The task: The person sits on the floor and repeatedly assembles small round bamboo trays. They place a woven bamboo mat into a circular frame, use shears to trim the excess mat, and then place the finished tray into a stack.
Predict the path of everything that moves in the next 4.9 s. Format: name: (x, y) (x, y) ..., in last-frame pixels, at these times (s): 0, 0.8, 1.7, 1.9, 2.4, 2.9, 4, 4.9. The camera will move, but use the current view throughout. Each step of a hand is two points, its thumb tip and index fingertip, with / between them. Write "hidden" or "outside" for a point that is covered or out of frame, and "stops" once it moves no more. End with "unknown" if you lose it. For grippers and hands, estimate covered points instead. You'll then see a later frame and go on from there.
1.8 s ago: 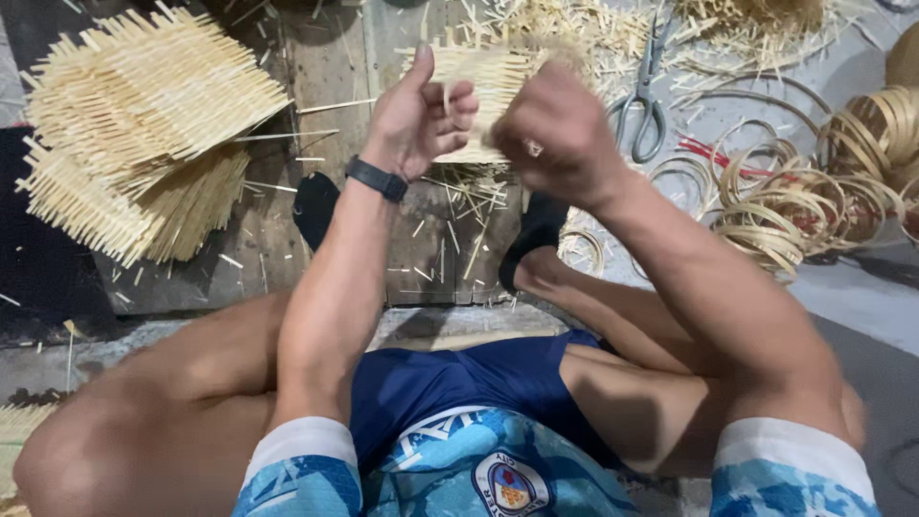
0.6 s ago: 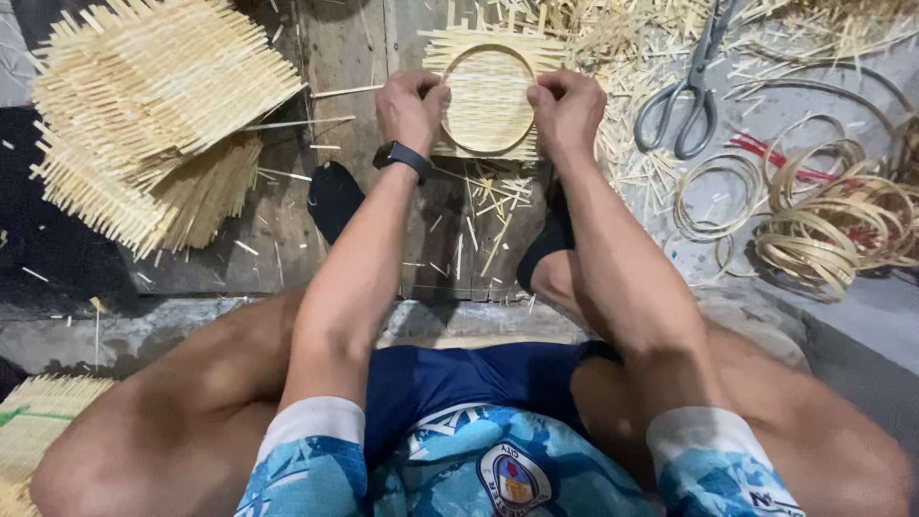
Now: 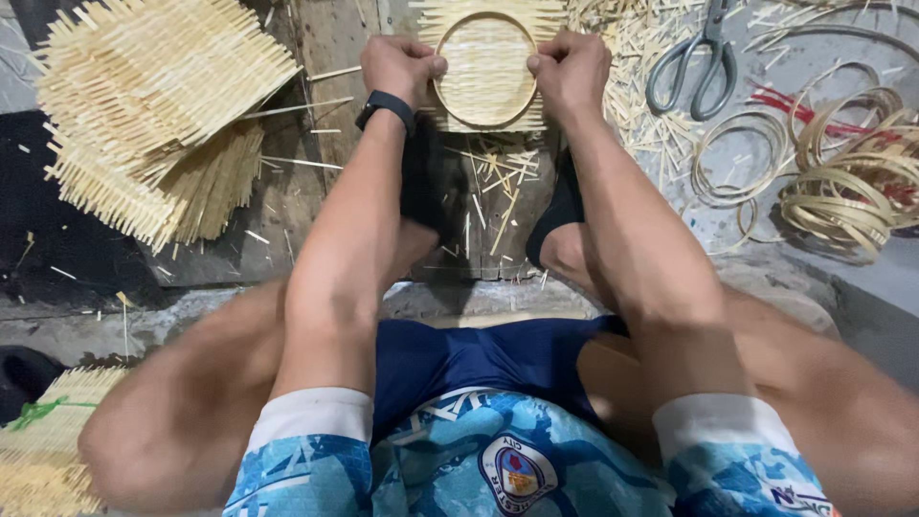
woven bamboo mat: (485, 65) (485, 65) (497, 75) (502, 71) (518, 74) (511, 56) (541, 28) (516, 46)
thin bamboo ring: (485, 69) (488, 87) (492, 80) (494, 85) (501, 79) (499, 78) (526, 31) (502, 66)
metal shears: (707, 43) (707, 43) (707, 43) (707, 43) (707, 43) (707, 43) (707, 43) (655, 94)
round wooden mold with block handle: hidden hidden hidden hidden hidden hidden (527, 72) (502, 68)
left hand: (438, 62)/(427, 53) (438, 66)/(432, 60) (498, 22)/(497, 18) (494, 25)/(492, 22) (503, 9)/(490, 23) (496, 13)/(483, 32) (486, 55)/(493, 22) (508, 110)/(504, 42)
right hand: (536, 58)/(544, 52) (531, 70)/(545, 61) (492, 126)/(487, 144) (490, 132)/(486, 149) (485, 125)/(486, 147) (531, 41)/(540, 65) (800, 4)/(806, 1) (621, 114)/(648, 113)

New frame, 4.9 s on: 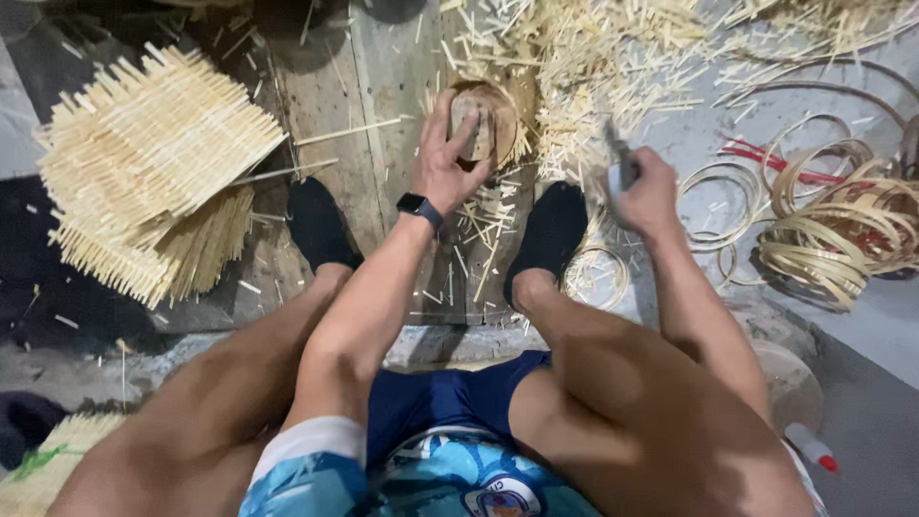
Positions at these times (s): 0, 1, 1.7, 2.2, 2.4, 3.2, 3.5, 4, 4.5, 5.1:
woven bamboo mat: (485, 122) (464, 131) (469, 123) (468, 127) (471, 125) (473, 132) (474, 137) (503, 139) (489, 158) (482, 165)
thin bamboo ring: (481, 125) (465, 132) (469, 125) (468, 127) (471, 126) (473, 132) (474, 137) (503, 146) (489, 158) (482, 165)
metal shears: (620, 161) (561, 119) (553, 110) (552, 112) (549, 112) (547, 113) (626, 90) (649, 81) stops
round wooden mold with block handle: (481, 126) (465, 132) (473, 124) (472, 130) (476, 130) (476, 135) (475, 140) (497, 175) (488, 152) (482, 165)
left hand: (489, 165)/(480, 108) (472, 152)/(480, 99) (488, 162)/(492, 120) (490, 157)/(457, 100) (478, 158)/(474, 100) (489, 168)/(492, 119) (462, 119)/(432, 87) (491, 138)/(497, 118) (443, 139)/(460, 135) (461, 189)/(459, 177)
right hand: (598, 164)/(625, 163) (580, 134)/(604, 119) (580, 126)/(595, 111) (572, 132)/(596, 110) (569, 132)/(597, 115) (575, 128)/(597, 116) (621, 123)/(649, 92) (523, 142)/(528, 135) (526, 151)/(520, 157) (514, 165)/(518, 174)

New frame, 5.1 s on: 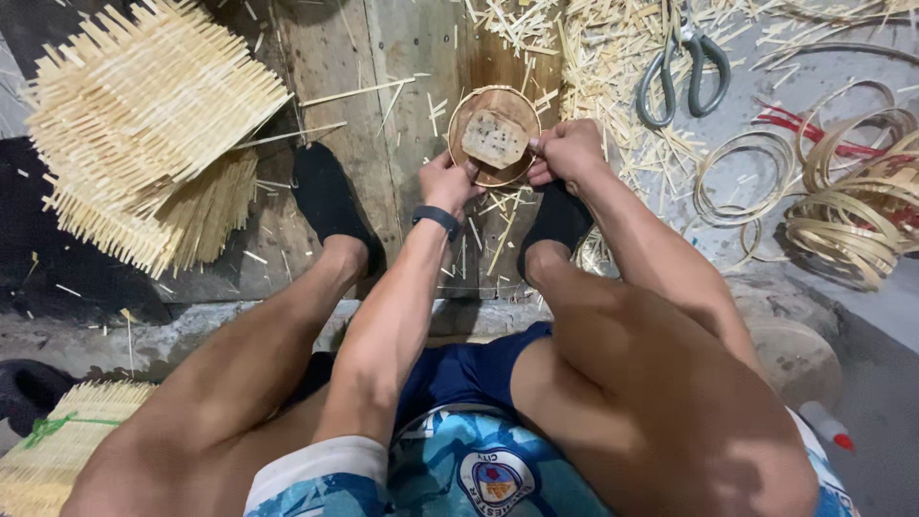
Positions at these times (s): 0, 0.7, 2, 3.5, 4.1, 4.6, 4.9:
woven bamboo mat: (495, 136) (510, 95) outside stops
thin bamboo ring: (495, 136) (510, 95) outside stops
round wooden mold with block handle: (495, 136) (524, 117) (504, 124) hidden hidden hidden hidden
woven bamboo mat: (175, 89) (175, 89) (175, 89) (488, 110) (501, 109) stops
thin bamboo ring: hidden hidden hidden hidden hidden (909, 146) (740, 58)
left hand: (473, 162)/(470, 149) (502, 79)/(500, 70) (482, 107)/(463, 83) (442, 118)/(433, 110) (411, 98)/(381, 79) (446, 71)/(438, 56) (690, 140)/(709, 100)
right hand: (531, 137)/(535, 148) (511, 126)/(510, 128) (529, 118)/(524, 101) (539, 112)/(544, 98) (743, 183)/(774, 178) (829, 168)/(841, 165) (715, 147)/(719, 127)

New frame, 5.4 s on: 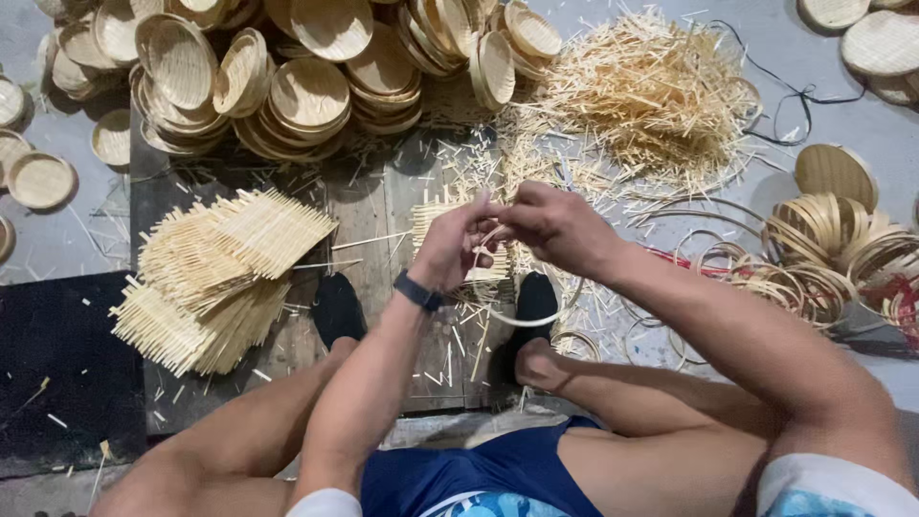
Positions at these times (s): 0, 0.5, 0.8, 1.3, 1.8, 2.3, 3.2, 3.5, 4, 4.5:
thin bamboo ring: (531, 273) (510, 281) (459, 192) (463, 236) (460, 238) (456, 245) (459, 251) (458, 256) (466, 251) (465, 243)
left hand: (477, 194)/(500, 216) (461, 196)/(478, 238) (401, 174)/(418, 186) (432, 189)/(421, 205) (426, 230)/(421, 226) (423, 247)/(417, 243) (426, 254)/(420, 252) (426, 258)/(420, 255) (462, 213)/(461, 208) (462, 210)/(459, 208)
right hand: (504, 234)/(497, 222) (473, 246)/(473, 233) (518, 170)/(497, 191) (486, 189)/(500, 207) (490, 229)/(494, 227) (489, 236)/(494, 230) (489, 237)/(493, 233) (490, 239)/(493, 237) (462, 278)/(461, 297) (488, 247)/(491, 261)

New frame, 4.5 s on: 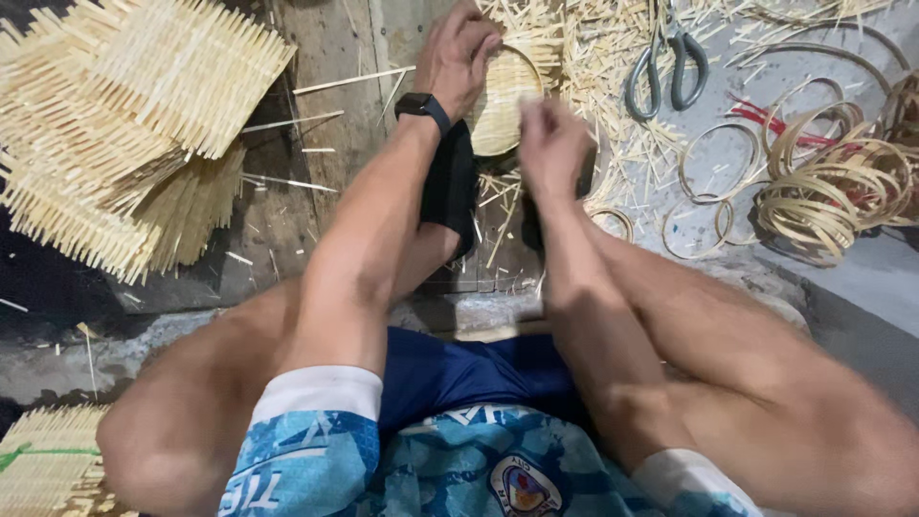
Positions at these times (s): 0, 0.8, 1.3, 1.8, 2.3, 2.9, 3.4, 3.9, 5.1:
metal shears: (665, 40) (665, 40) (665, 40) (665, 40) (656, 51) (616, 106) (592, 85) (575, 74) (557, 80)
round wooden mold with block handle: hidden hidden hidden (511, 100) (489, 86) (500, 78) (500, 83) (513, 84) (496, 90)
woven bamboo mat: (503, 90) (500, 91) (481, 95) (527, 75) (503, 71) (515, 65) (508, 73) (521, 67) (496, 80)
thin bamboo ring: (495, 98) (492, 99) (477, 102) (517, 68) (491, 81) (502, 75) (498, 82) (509, 80) (496, 87)
left hand: (496, 41)/(492, 36) (466, 40)/(440, 35) (439, 67)/(435, 90) (496, 80)/(492, 50) (501, 127)/(463, 70) (515, 116)/(495, 42) (524, 118)/(510, 55) (515, 115)/(518, 53) (524, 126)/(519, 82)
right hand: (528, 105)/(528, 126) (472, 20)/(479, 34) (452, 39)/(479, 48) (764, 91)/(790, 71) (638, 106)/(669, 82) (608, 134)/(631, 108) (608, 109)/(630, 89) (593, 106)/(623, 86) (592, 110)/(609, 86)

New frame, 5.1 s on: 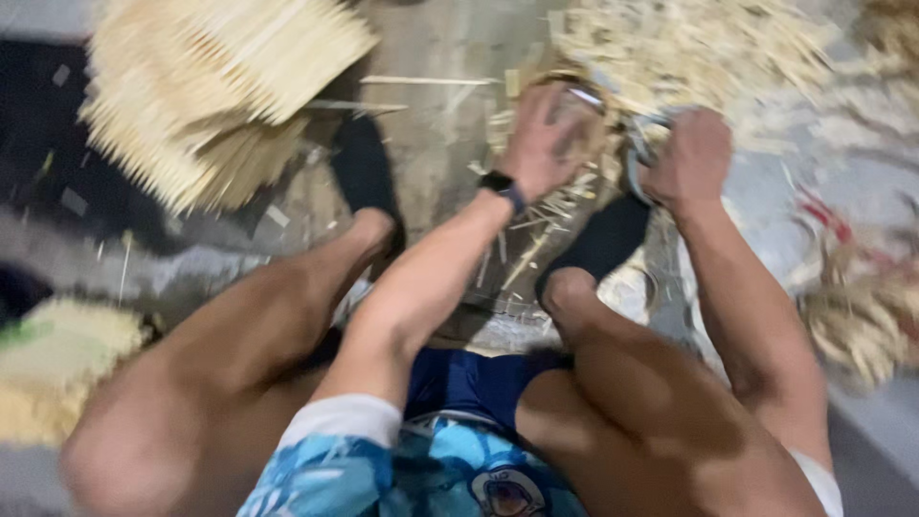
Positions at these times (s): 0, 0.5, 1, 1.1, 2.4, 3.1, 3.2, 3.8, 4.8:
metal shears: (625, 121) (646, 127) (674, 137) (663, 131) (768, 120) stops
round wooden mold with block handle: (560, 118) hidden hidden hidden (591, 144) (579, 151) (582, 125) (577, 123) (615, 147)
woven bamboo mat: (560, 115) (562, 120) (571, 116) (569, 115) (609, 114) (579, 151) (576, 131) (574, 125) (609, 105)
thin bamboo ring: (560, 115) (562, 120) (571, 116) (569, 115) (604, 122) (579, 151) (576, 131) (574, 125) (609, 105)
left hand: (579, 160)/(585, 116) (605, 129)/(587, 70) (612, 143)/(608, 86) (601, 124)/(612, 86) (599, 98)/(605, 83) (572, 99)/(573, 91) (546, 101)/(554, 94) (544, 139)/(545, 138) (613, 84)/(606, 91)
right hand: (653, 156)/(676, 137) (658, 162)/(683, 156) (688, 164)/(697, 157) (673, 157)/(693, 141) (643, 153)/(659, 127) (613, 149)/(614, 144) (624, 148)/(619, 143) (611, 150)/(609, 151) (593, 165)/(608, 156)

